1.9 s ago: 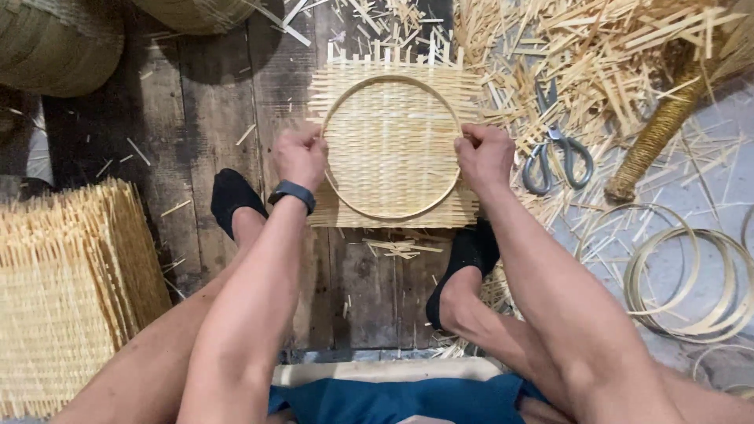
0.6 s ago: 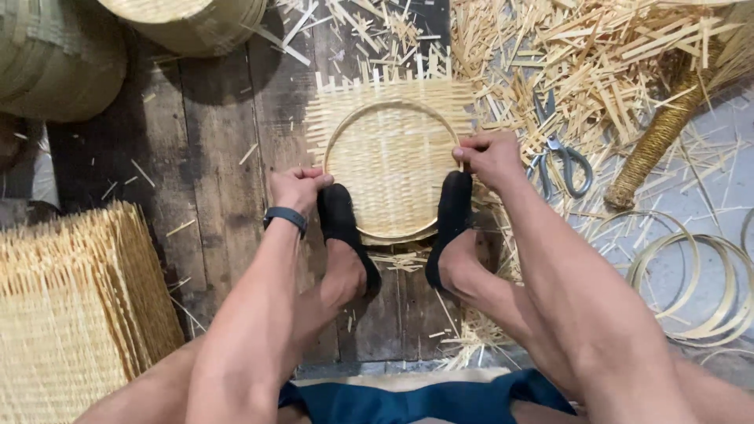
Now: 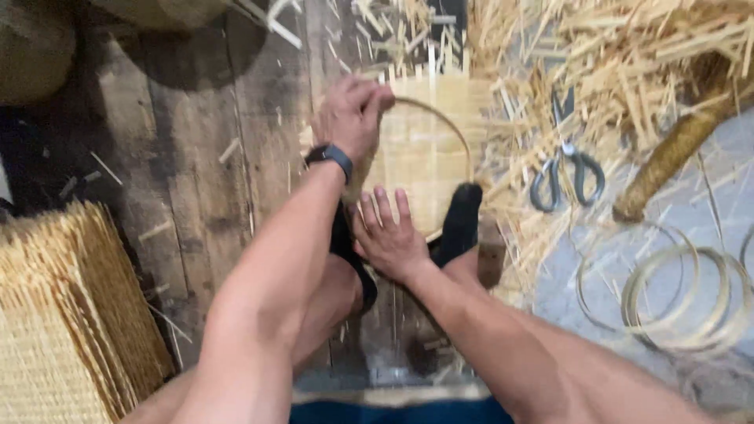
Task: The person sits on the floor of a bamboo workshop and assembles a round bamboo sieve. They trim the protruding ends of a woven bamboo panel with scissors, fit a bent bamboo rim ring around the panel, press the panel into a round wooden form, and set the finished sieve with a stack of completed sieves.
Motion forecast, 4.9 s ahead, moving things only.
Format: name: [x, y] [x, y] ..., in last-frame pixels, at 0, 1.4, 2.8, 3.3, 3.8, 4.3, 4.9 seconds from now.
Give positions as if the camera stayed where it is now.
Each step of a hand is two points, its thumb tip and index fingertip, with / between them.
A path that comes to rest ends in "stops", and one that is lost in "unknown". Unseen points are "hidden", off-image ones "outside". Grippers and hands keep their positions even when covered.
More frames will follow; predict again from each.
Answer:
woven bamboo panel: [412, 159] [389, 186] [389, 166] [392, 165] [399, 185] [407, 188] [409, 195]
bamboo rim ring: [406, 168] [389, 186] [388, 169] [391, 167] [401, 182] [408, 188] [409, 195]
round wooden form: hidden hidden [387, 165] [392, 164] [399, 179] [408, 186] [411, 193]
gray metal scissors: [567, 153] [567, 153] [564, 155] [565, 225] [479, 198] [500, 182] [490, 167]
left hand: [390, 102]/[390, 100] [392, 98]/[371, 122] [387, 242]/[391, 213] [414, 197]/[406, 131] [432, 186]/[375, 147] [427, 203]/[387, 149] [412, 225]/[417, 156]
right hand: [360, 248]/[358, 212] [440, 109]/[437, 134] [544, 199]/[583, 183] [533, 232]/[533, 245] [479, 221]/[505, 213] [503, 197]/[524, 195] [496, 184]/[521, 174]

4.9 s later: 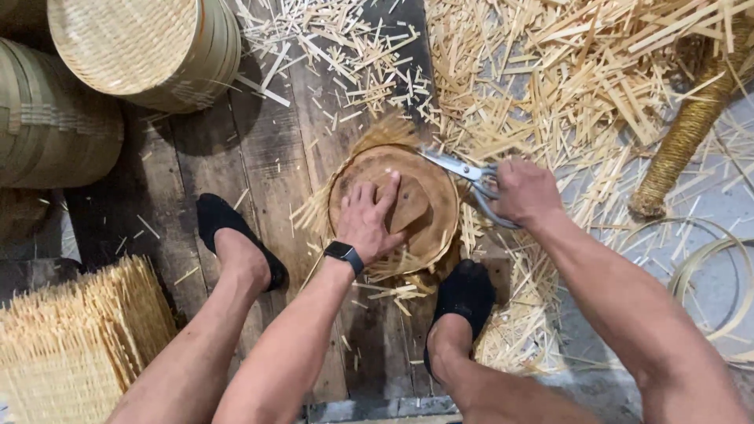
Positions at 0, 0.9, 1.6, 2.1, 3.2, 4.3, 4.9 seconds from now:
bamboo rim ring: [394, 210] [392, 210] [390, 208] [390, 210] [383, 218] [388, 222] [391, 226]
round wooden form: [395, 207] [392, 209] [392, 208] [393, 209] [386, 217] [388, 222] [391, 226]
gray metal scissors: [476, 175] [485, 184] [479, 177] [474, 171] [463, 177] [474, 180] [542, 162]
left hand: [402, 238]/[394, 173] [432, 223]/[395, 181] [414, 250]/[415, 194] [431, 226]/[370, 173] [418, 235]/[389, 181] [417, 258]/[412, 210] [409, 269]/[415, 221]
right hand: [483, 191]/[509, 178] [492, 196]/[513, 189] [485, 187]/[510, 182] [488, 182]/[506, 169] [479, 187]/[499, 174] [488, 191]/[503, 184] [518, 180]/[556, 172]

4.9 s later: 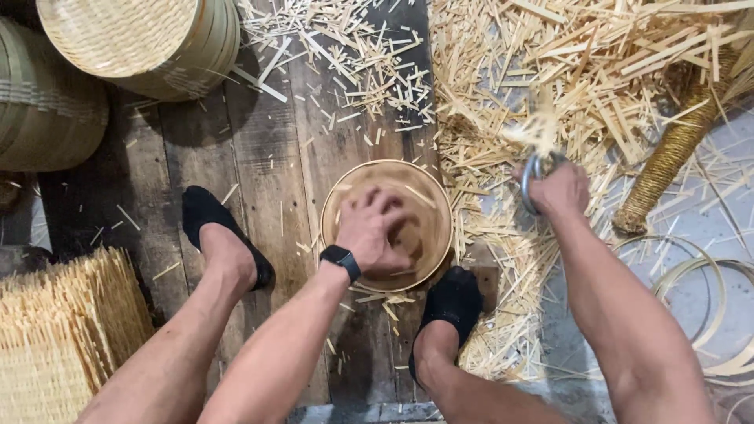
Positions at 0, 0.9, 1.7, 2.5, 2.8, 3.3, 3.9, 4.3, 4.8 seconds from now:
woven bamboo panel: hidden hidden hidden hidden [375, 196] [397, 188] [296, 176] [366, 176] [379, 184]
bamboo rim ring: [386, 225] [396, 234] [389, 217] [384, 203] [382, 199] [401, 191] [296, 176] [366, 176] [379, 184]
round wooden form: [386, 225] [397, 237] [389, 218] [383, 204] [387, 203] [409, 199] [429, 201] [366, 196] [366, 196]
left hand: [403, 268]/[410, 220] [385, 171]/[378, 169] [325, 222]/[335, 224] [372, 261]/[375, 260] [334, 235]/[334, 223] [360, 202]/[360, 178] [187, 183]/[227, 178] [302, 223]/[315, 215] [346, 267]/[371, 244]
right hand: [513, 182]/[551, 175] [445, 216]/[452, 215] [453, 235]/[445, 238] [437, 242]/[436, 225] [382, 248]/[429, 163] [398, 213]/[437, 174] [475, 211]/[445, 198] [426, 251]/[420, 237] [434, 253]/[427, 247]

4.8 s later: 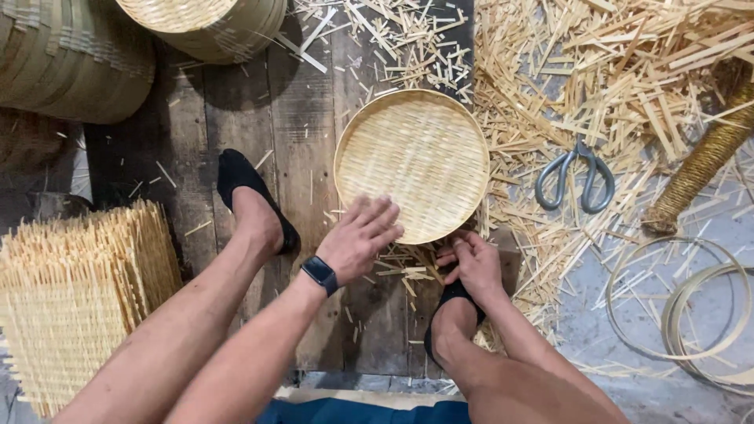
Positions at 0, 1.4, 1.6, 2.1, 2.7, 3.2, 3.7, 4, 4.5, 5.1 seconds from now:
woven bamboo panel: [412, 165] outside [201, 3] stops
bamboo rim ring: [412, 165] outside [201, 3] stops
woven bamboo panel: [64, 320] [64, 320] [64, 320] [55, 326] [233, 168] [404, 184] [409, 193] [404, 186] stops
bamboo rim ring: [680, 299] [680, 299] [680, 299] [680, 299] [680, 299] [680, 299] [680, 299] [697, 325] [710, 190] [390, 177]
left hand: [371, 243]/[398, 222] [216, 23]/[221, 3] [212, 81]/[189, 32] [195, 197]/[189, 151] [293, 255]/[322, 214] [335, 195]/[313, 186] [373, 216]/[350, 172] [400, 269]/[428, 219] [448, 216]/[436, 173] [292, 150]/[323, 150]
right hand: [456, 241]/[449, 236] [465, 248]/[457, 243] [466, 242]/[458, 237] [432, 227]/[425, 240] [474, 214]/[449, 220] [467, 208]/[470, 198] [592, 239]/[600, 234] [626, 310]/[644, 315] [600, 274]/[598, 269] [547, 106]/[511, 129]

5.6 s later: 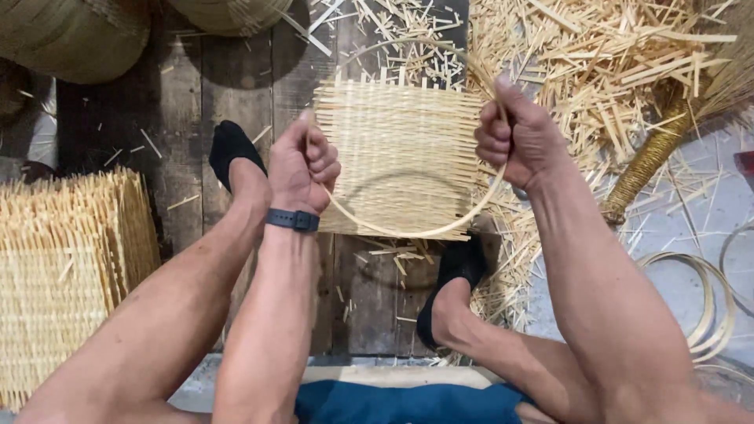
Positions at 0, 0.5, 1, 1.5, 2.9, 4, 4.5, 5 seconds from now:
bamboo rim ring: [409, 138] [413, 172] [397, 155] [400, 160] [411, 145] [413, 143] [405, 148] [408, 132]
left hand: [299, 112]/[309, 136] [335, 99]/[327, 127] [325, 143]/[324, 136] [331, 167]/[327, 153] [400, 101]/[395, 88] [410, 96]/[400, 111] [407, 95]/[392, 110] [370, 92]/[362, 103]
right hand: [502, 78]/[493, 122] [491, 105]/[493, 143] [460, 150]/[459, 132] [457, 143]/[461, 140] [366, 224]/[369, 173] [422, 106]/[419, 106] [437, 103]/[435, 132] [371, 83]/[393, 109]

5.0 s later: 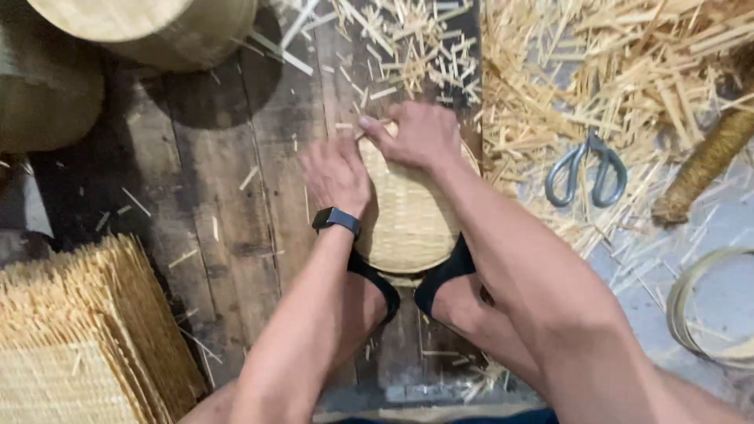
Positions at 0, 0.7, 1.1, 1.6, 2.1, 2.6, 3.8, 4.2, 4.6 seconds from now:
round wooden form: hidden hidden [404, 192] [407, 193] [405, 199] [416, 212] stops
gray metal scissors: [590, 151] [590, 151] [581, 159] [612, 203] [495, 218] [520, 232] [484, 169] stops
woven bamboo panel: [406, 203] [393, 187] [399, 188] [402, 190] [399, 196] [414, 209] [419, 216] [414, 214] [413, 213]
bamboo rim ring: [409, 198] [393, 189] [404, 193] [408, 193] [406, 199] [418, 212] stops
left hand: [357, 127]/[351, 134] [366, 155]/[340, 146] [411, 253]/[416, 239] [432, 209]/[405, 154] [427, 219]/[413, 158] [434, 237]/[422, 172] [408, 252]/[453, 197] [448, 252]/[448, 198] [425, 266]/[450, 224]
right hand: [358, 114]/[391, 136] [655, 169]/[667, 168] [555, 198]/[582, 184] [582, 224]/[574, 215] [483, 229]/[491, 243] [508, 248]/[532, 224] [527, 175]/[527, 170] [523, 182]/[525, 168] [497, 190]/[521, 174]

